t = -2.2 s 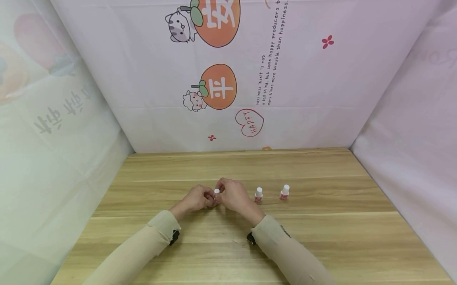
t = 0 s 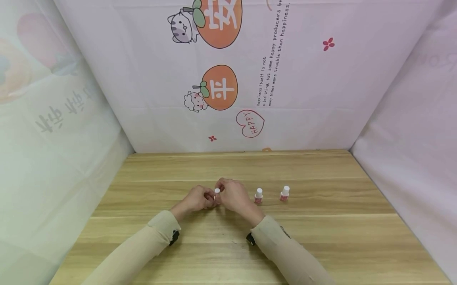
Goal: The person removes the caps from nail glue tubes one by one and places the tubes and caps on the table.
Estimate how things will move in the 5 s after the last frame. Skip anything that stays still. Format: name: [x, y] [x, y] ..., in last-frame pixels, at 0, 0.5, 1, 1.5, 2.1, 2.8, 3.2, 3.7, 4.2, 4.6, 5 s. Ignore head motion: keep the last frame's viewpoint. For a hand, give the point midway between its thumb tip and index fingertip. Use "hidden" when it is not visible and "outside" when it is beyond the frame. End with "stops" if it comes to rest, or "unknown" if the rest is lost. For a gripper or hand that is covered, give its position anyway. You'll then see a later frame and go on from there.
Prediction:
small pink nail glue bottle: [216, 199] [216, 199] [216, 199] [216, 200] [215, 199] [207, 196] [203, 193] [198, 191] [194, 188] stops
white cap with brush: [217, 191] [217, 191] [217, 189] [218, 186] [220, 182] [221, 182] [221, 183] [221, 187] [221, 187] [218, 188] [216, 188]
left hand: [218, 202] [217, 202] [218, 202] [218, 202] [218, 202] [210, 199] [206, 197] [201, 194] [196, 192] stops
right hand: [220, 193] [220, 193] [220, 190] [220, 186] [223, 181] [222, 184] [223, 183] [223, 187] [221, 186] [219, 187] [218, 188]

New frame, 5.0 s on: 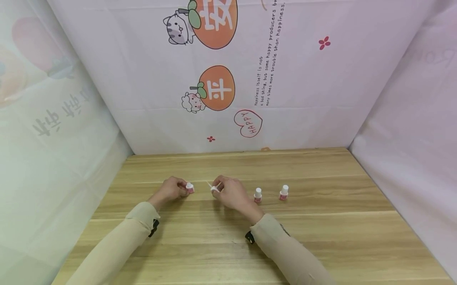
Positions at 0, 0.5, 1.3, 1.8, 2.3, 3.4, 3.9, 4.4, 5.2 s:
white cap with brush: [215, 188] [211, 188] [207, 187] [204, 187] [202, 188] stops
left hand: [192, 192] [192, 194] [187, 200] [187, 205] [189, 203] [189, 205] [189, 205] [191, 205] [194, 206]
right hand: [217, 189] [213, 189] [210, 187] [208, 187] [206, 189] [204, 189] [207, 187] [208, 189] [212, 191]

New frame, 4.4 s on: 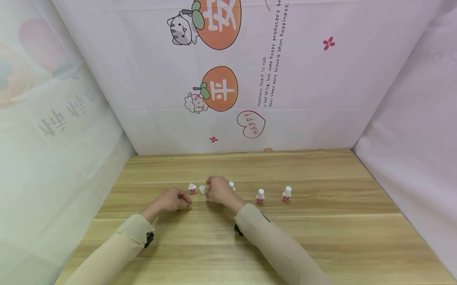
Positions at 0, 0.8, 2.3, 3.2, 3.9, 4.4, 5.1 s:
small pink nail glue bottle: [232, 187] hidden [232, 189] [231, 190] [228, 191] [223, 194] [221, 196]
left hand: [194, 205] [197, 206] [205, 209] [214, 209] [216, 207] [217, 206] [221, 205]
right hand: [211, 190] [214, 192] [234, 185] [234, 186] [232, 189] [227, 193] [224, 193]

